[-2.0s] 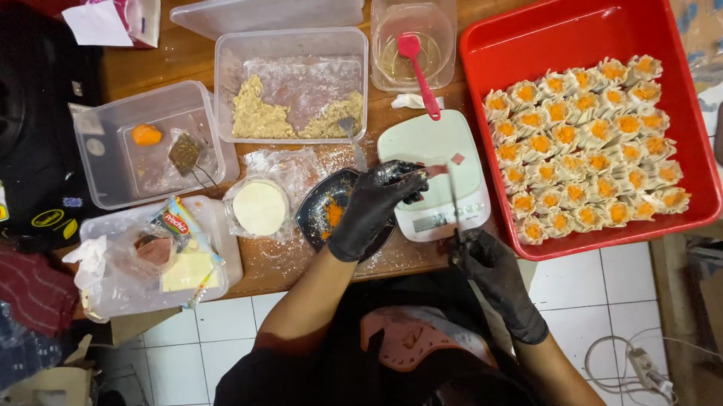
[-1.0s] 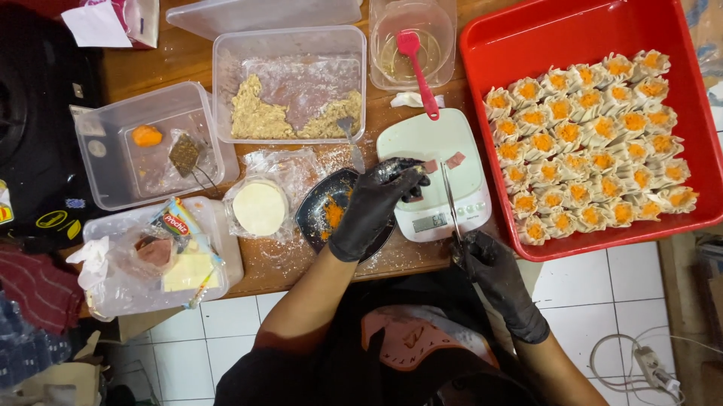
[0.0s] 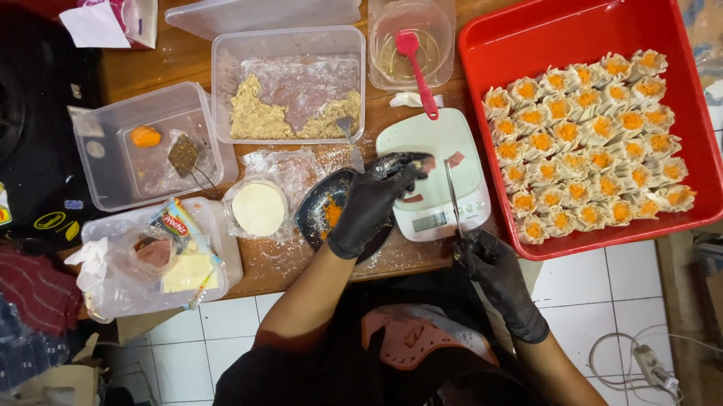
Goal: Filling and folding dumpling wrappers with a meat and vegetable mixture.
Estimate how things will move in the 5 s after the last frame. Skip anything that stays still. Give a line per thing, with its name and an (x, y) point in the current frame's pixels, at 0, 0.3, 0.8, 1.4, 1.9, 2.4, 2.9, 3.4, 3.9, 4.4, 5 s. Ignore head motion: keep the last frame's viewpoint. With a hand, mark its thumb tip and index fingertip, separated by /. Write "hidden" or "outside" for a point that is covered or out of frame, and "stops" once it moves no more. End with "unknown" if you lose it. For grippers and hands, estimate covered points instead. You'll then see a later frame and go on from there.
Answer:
black-handled scissors: (456, 215) (447, 219) (448, 219) (451, 218) (456, 216) (445, 214) (444, 217) stops
pink ham pieces: (427, 165) (431, 169) (434, 174) (430, 172) (416, 177) (416, 177) (415, 170) (420, 172) stops
left hand: (427, 160)/(431, 158) (424, 170)/(422, 159) (429, 179)/(423, 166) (434, 176)/(431, 171) (427, 169)/(428, 163) (402, 180)/(400, 171) (411, 172)/(417, 164) (415, 179)/(419, 173) (424, 182)/(421, 179) (429, 169)/(426, 159) (411, 172)/(424, 170)
right hand: (450, 246)/(455, 252) (444, 248)/(449, 252) (451, 248)/(455, 251) (453, 248)/(456, 255) (448, 247)/(453, 256) (443, 244)/(447, 247) (442, 246)/(448, 246) (439, 250)/(446, 256) (444, 251)/(448, 257) (446, 249)/(452, 262) (451, 253)/(446, 240)

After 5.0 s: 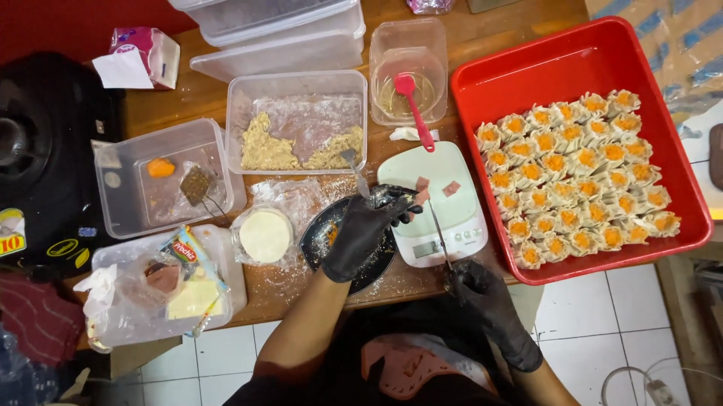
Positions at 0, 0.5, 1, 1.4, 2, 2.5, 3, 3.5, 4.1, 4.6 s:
left hand: (412, 200)/(423, 198) (424, 199)/(422, 197) (422, 200)/(418, 185) (423, 203)/(418, 195) (420, 196)/(414, 188) (423, 200)/(418, 190) (425, 205)/(424, 196) (423, 205)/(420, 196) (422, 199)/(419, 190) (422, 211)/(419, 197)

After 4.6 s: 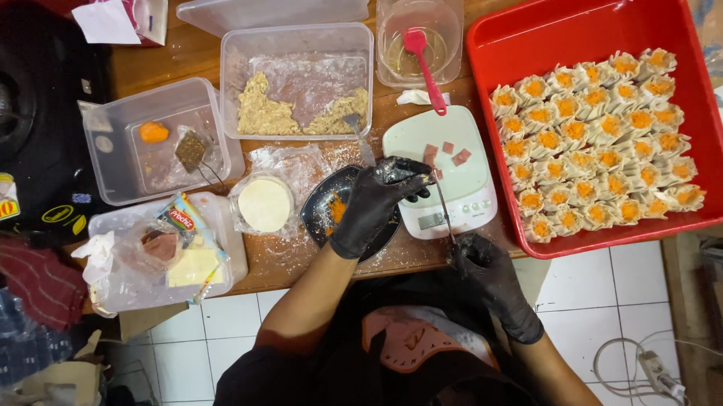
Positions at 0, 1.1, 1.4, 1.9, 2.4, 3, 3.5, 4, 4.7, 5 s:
left hand: (428, 180)/(425, 166) (430, 179)/(426, 161) (425, 175)/(423, 162) (425, 169)/(420, 154) (419, 173)/(417, 158) (422, 177)/(419, 161) (421, 171)/(414, 154) (425, 171)/(418, 155) (433, 176)/(427, 160) (420, 171)/(414, 156)

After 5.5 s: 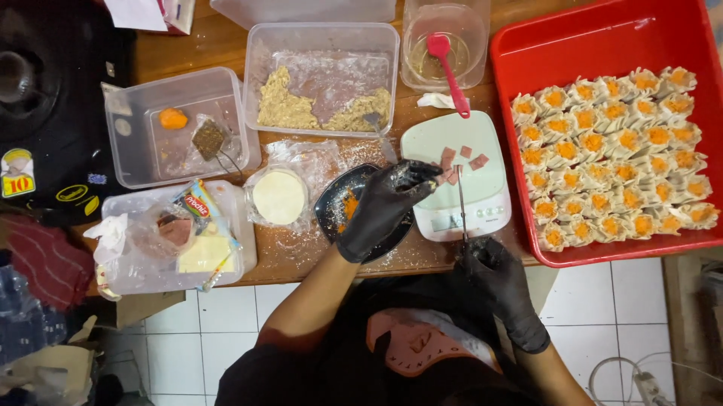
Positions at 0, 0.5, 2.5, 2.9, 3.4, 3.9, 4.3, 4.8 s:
black-handled scissors: (463, 218) (408, 202) (210, 115) stops
left hand: (439, 183)/(440, 167) (365, 191)/(363, 179) (319, 196)/(325, 186) (324, 223)/(322, 203) (359, 218)/(334, 181) (358, 227)/(356, 207) (339, 209)/(339, 195) (364, 176)/(366, 168)
right hand: (461, 247)/(469, 258) (403, 231)/(420, 234) outside (351, 263)/(352, 252) (391, 220)/(393, 188) (404, 205)/(403, 201) (480, 175)/(479, 157) (437, 186)/(438, 149)

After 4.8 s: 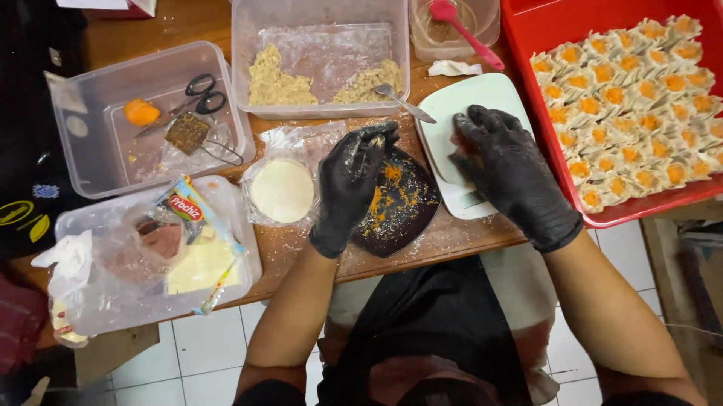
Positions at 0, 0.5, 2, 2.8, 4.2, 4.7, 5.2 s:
pink ham pieces: (461, 140) hidden (472, 134) hidden (375, 166) stops
left hand: (385, 149)/(387, 139) (371, 160)/(377, 138) (430, 212)/(404, 175) (385, 192)/(380, 165) (367, 179)/(365, 161) stops
right hand: (460, 158)/(455, 117) (486, 156)/(467, 119) (495, 135)/(473, 107) (477, 129)/(465, 125) (383, 159)/(371, 141) (481, 130)/(475, 103) (465, 132)/(463, 118)

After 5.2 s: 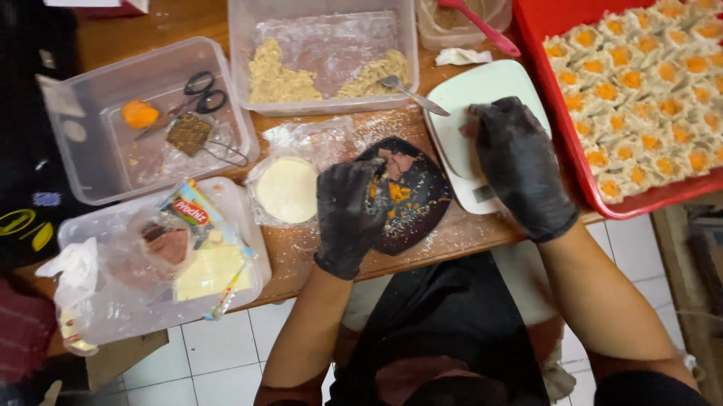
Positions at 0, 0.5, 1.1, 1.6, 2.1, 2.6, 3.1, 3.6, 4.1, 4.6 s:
round dumpling wrapper: (287, 189) (287, 189) (287, 189) (287, 189) (287, 187) (280, 195) (279, 196) (271, 195) (303, 248) (381, 194)
round dumpling wrapper: hidden hidden hidden hidden hidden hidden hidden (310, 186) (273, 201) (286, 198)
left hand: (381, 179)/(382, 163) (379, 179)/(376, 162) (341, 189)/(330, 173) (304, 238)/(267, 218) (309, 251)/(274, 232) (314, 212)/(294, 211) (305, 209)/(288, 209) (300, 214)/(296, 210) (321, 295)/(297, 286) (361, 204)/(345, 191)
right hand: (480, 125)/(477, 110) (466, 138)/(465, 119) (394, 169)/(384, 157) (336, 183)/(331, 175) (307, 203)/(302, 197) (304, 198)/(311, 198) (298, 205)/(303, 196) (329, 164)/(326, 166) (308, 185)/(298, 183) (381, 156)/(393, 150)

